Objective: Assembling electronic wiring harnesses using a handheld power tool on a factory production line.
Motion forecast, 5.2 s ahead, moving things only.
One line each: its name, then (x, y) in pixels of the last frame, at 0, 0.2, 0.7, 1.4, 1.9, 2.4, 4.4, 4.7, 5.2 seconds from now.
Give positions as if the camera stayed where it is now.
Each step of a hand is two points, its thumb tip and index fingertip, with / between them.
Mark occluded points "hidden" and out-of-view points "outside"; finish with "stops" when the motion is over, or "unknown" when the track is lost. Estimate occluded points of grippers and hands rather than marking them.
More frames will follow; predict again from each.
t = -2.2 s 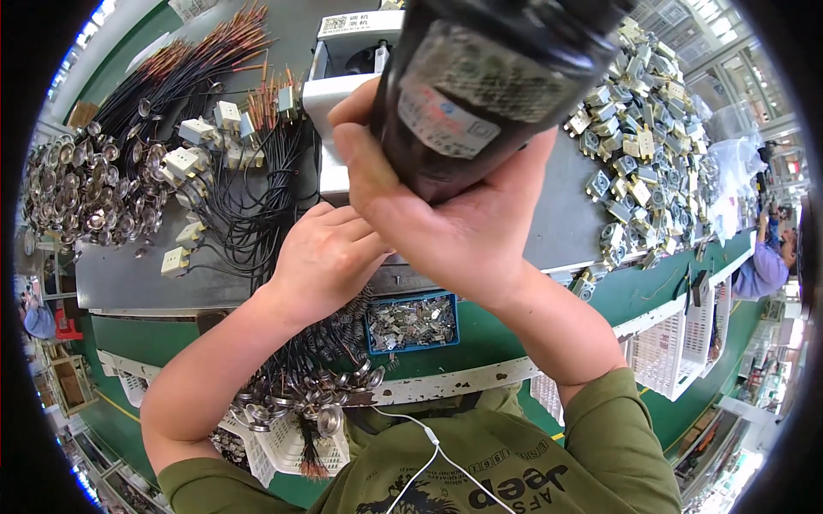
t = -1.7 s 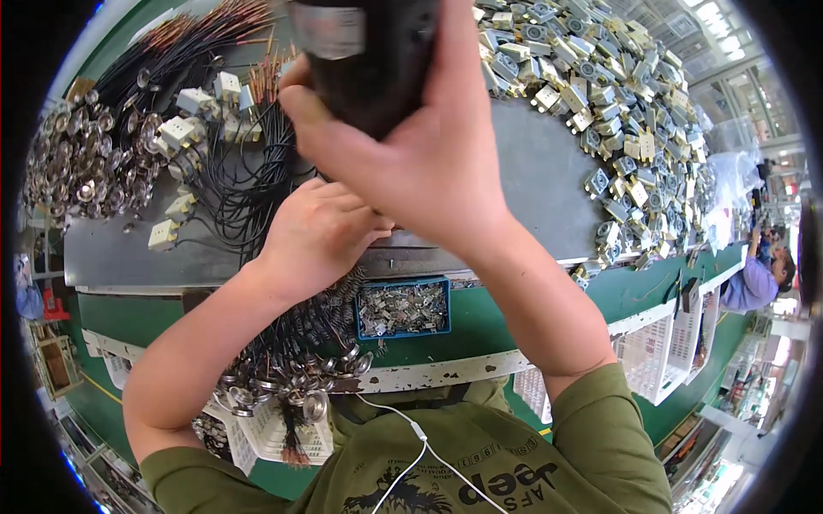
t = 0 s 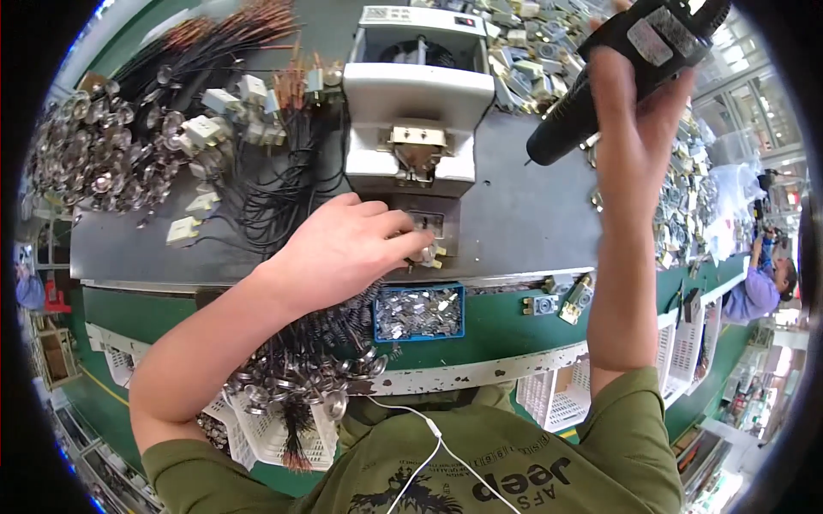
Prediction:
black electric screwdriver: (620, 77) (565, 61) stops
white thermostat with black lead: (424, 251) (219, 59) (276, 53) stops
grey switch housing with brass terminals: hidden hidden (592, 204) (535, 224) (415, 225) (425, 223) stops
small coil spring: hidden hidden hidden (346, 220) (321, 198) (337, 175) (321, 316) (317, 307) (321, 319)
left hand: (393, 264)/(418, 239) (251, 91)/(242, 46) (321, 224)/(320, 220) (336, 230)/(341, 215) (320, 211)/(325, 196) (340, 182)/(336, 171) (278, 327)/(296, 317) (287, 332)/(288, 323) (285, 346)/(300, 326)
right hand: (591, 62)/(633, 29) (604, 155)/(616, 127) (589, 207)/(587, 181) (530, 246)/(539, 193) (439, 252)/(427, 223) (501, 77)/(507, 55) (320, 293)/(325, 295) (327, 300)/(325, 295) (325, 311)/(322, 286)

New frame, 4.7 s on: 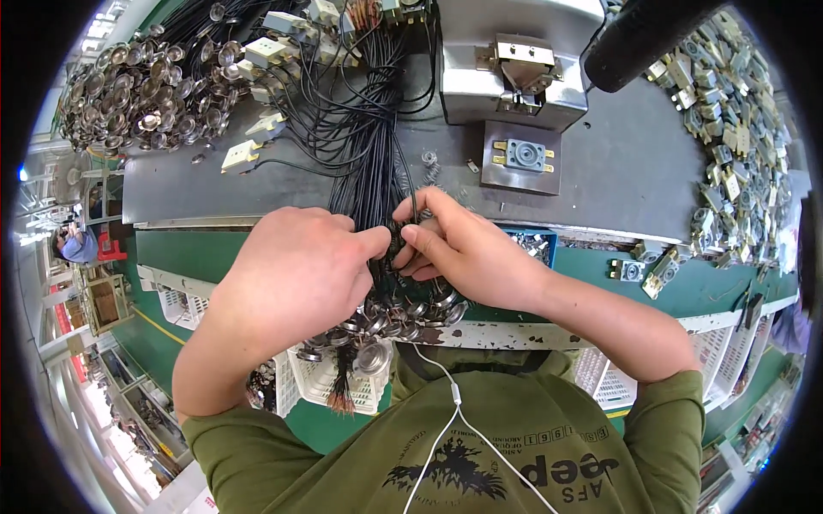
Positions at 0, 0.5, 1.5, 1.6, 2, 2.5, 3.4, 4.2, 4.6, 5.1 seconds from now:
metal disc with black lead: (444, 308) (445, 310) (434, 322) (435, 322) (427, 319) (475, 290) (574, 224) (557, 256) (589, 238) (590, 159)
left hand: (355, 267)/(357, 257) (351, 283)/(370, 261) (346, 280)/(376, 260) (353, 287)/(374, 273) (361, 318)/(372, 301) (350, 312)/(360, 302) (386, 173)/(384, 155) (512, 165)/(513, 155) (531, 188)/(538, 164) (510, 194)/(515, 179)
right hand: (405, 233)/(403, 228) (402, 246)/(400, 218) (415, 268)/(410, 230) (417, 267)/(410, 230) (414, 262)/(408, 232) (405, 266)/(392, 221) (533, 230)/(520, 189) (536, 271)/(539, 236) (569, 249)/(584, 220) (605, 165)/(588, 126)

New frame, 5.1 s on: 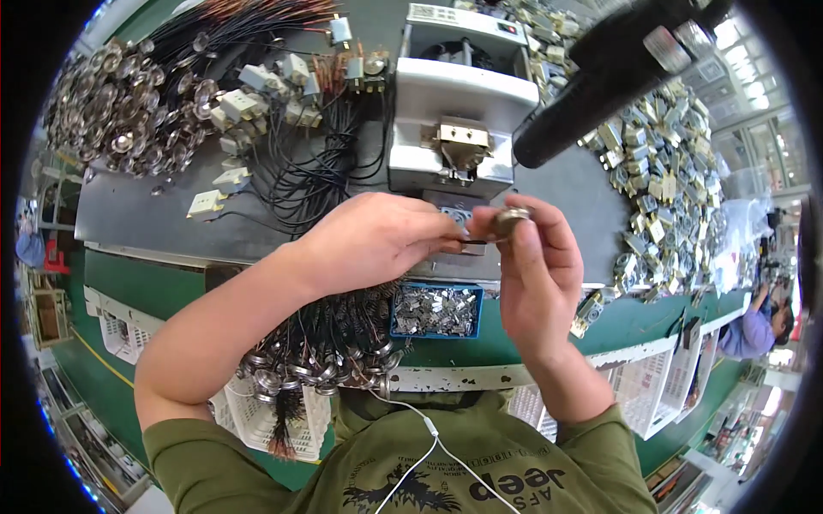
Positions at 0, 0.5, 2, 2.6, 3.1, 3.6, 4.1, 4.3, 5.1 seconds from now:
black electric screwdriver: (615, 75) (615, 75) (615, 75) (615, 75) (615, 75) (663, 155) (612, 99) (612, 100) (571, 61)
metal disc with black lead: (509, 224) (486, 239) hidden (445, 294) (452, 222) stops
left hand: (441, 254)/(446, 241) (426, 254)/(426, 243) (417, 308)/(442, 295) (423, 306)/(455, 278) (444, 235)/(452, 209) stops
right hand: (521, 229)/(509, 197) (485, 254)/(468, 220) (464, 217)/(465, 207) (481, 231)/(479, 207) (706, 143)/(723, 82) (754, 104)/(685, 13) (556, 43)/(664, 18) (553, 45)/(668, 19) (539, 40)/outside

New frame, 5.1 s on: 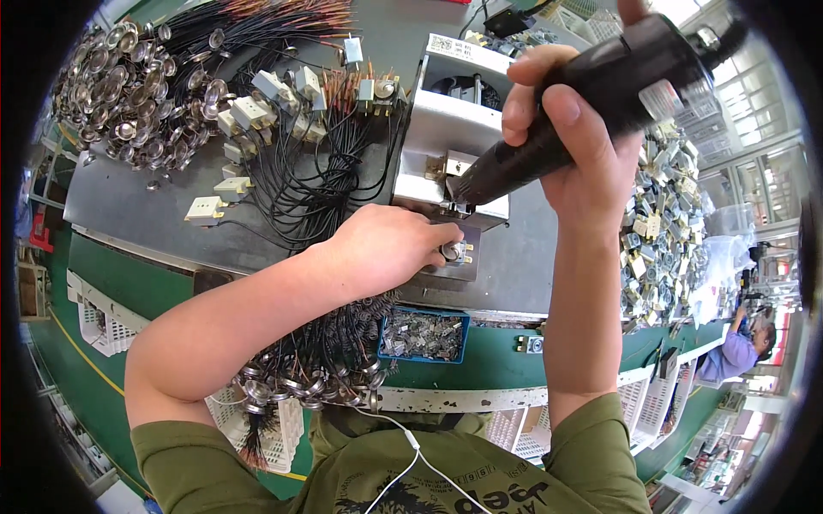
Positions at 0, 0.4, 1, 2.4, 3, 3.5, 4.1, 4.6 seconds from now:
black electric screwdriver: (585, 109) (575, 87) (615, 190) (608, 212) (642, 254) (622, 179) (595, 121) (590, 116)
left hand: (439, 264)/(449, 238) (438, 264)/(449, 238) (438, 262)/(446, 237) (440, 262)/(444, 241) (415, 339)/(415, 335) (426, 340)/(434, 332) (432, 339)/(456, 327) (430, 256)/(432, 253)
right hand: (567, 95)/(610, 1) (523, 68)/(508, 35) (573, 160)/(685, 115) (521, 183)/(650, 114) (673, 201)/(668, 143) (607, 127)/(707, 119) (541, 97)/(628, 21) (543, 79)/(568, 53)

